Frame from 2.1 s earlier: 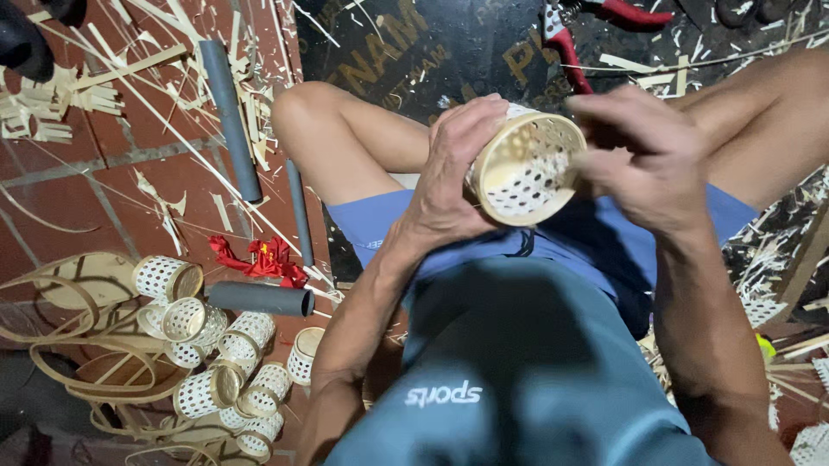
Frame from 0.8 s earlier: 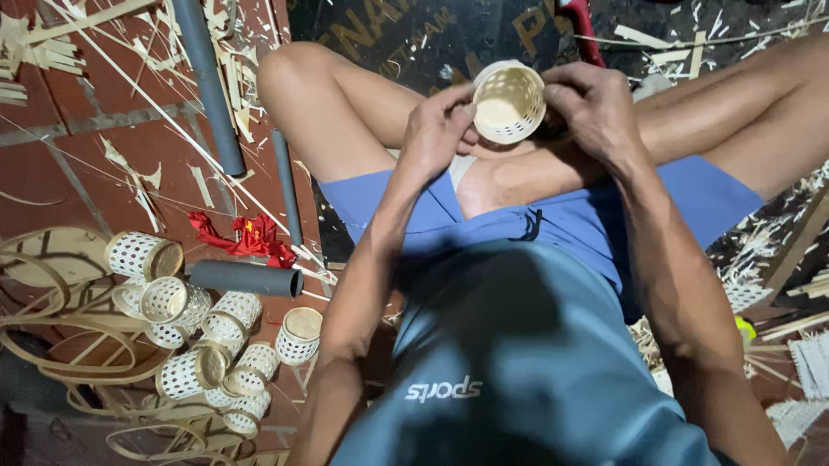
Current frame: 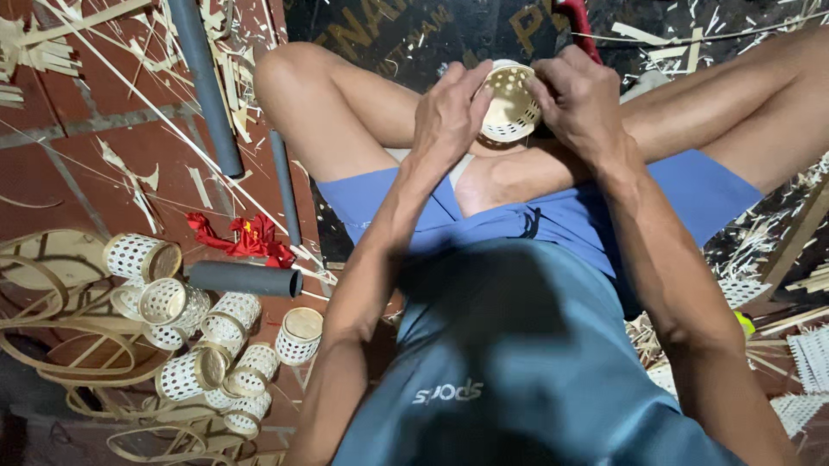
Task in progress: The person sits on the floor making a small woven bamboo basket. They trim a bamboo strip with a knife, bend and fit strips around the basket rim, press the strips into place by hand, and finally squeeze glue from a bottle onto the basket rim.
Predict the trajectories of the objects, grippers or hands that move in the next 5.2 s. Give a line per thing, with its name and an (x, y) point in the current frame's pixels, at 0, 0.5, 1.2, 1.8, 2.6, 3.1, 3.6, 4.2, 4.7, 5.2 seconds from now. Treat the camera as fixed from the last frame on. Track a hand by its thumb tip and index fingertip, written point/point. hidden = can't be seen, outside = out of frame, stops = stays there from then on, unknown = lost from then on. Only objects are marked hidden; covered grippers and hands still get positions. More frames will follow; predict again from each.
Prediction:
small woven bamboo basket: (506, 102) (509, 105) (518, 93) (496, 49) (660, 35) (671, 38) (652, 44) (642, 54) (645, 62) (660, 92)
clear glue bottle with red cap: hidden hidden outside outside outside outside outside (819, 158) outside outside
left hand: (488, 95)/(489, 65) (482, 107)/(476, 65) (524, 140)/(498, 49) (508, 95)/(482, 18) (650, 91)/outside (657, 88)/outside (669, 81)/(617, 4) (639, 111)/(618, 29) (656, 136)/(597, 26) (652, 175)/(598, 24)
right hand: (532, 80)/(539, 74) (543, 84)/(546, 71) outside outside unknown

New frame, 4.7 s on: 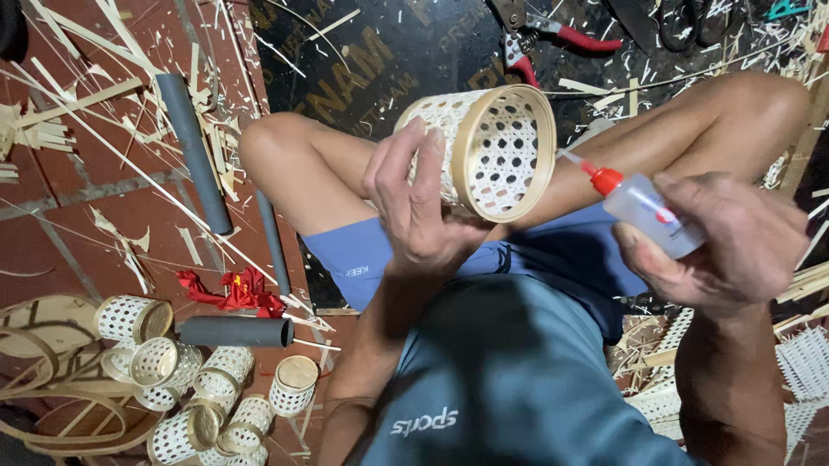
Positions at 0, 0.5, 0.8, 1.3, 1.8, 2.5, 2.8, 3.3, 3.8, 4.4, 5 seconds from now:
small woven bamboo basket: (482, 151) (506, 168) (512, 172) (521, 180) (537, 191) (535, 201) (535, 201) (533, 203) (512, 175) (500, 179) (500, 231)
clear glue bottle with red cap: (648, 212) (656, 181) (661, 179) (682, 190) (642, 198) (631, 199) (623, 219) (619, 221) (633, 257) (615, 270) (557, 239)
left hand: (511, 201)/(433, 134) (520, 228)/(447, 124) (518, 230)/(451, 128) (524, 246)/(471, 128) (533, 250)/(490, 131) (523, 261)/(491, 142) (523, 260)/(491, 140) (520, 260)/(488, 143) (509, 229)/(450, 120) (497, 230)/(437, 123) (499, 285)/(472, 193)
right hand: (624, 220)/(668, 177) (632, 191)/(675, 145) (637, 184)/(675, 136) (649, 201)/(686, 153) (628, 207)/(655, 154) (614, 207)/(640, 161) (604, 225)/(629, 175) (599, 236)/(615, 176) (605, 273)/(614, 215) (597, 282)/(612, 232) (575, 235)/(558, 204)

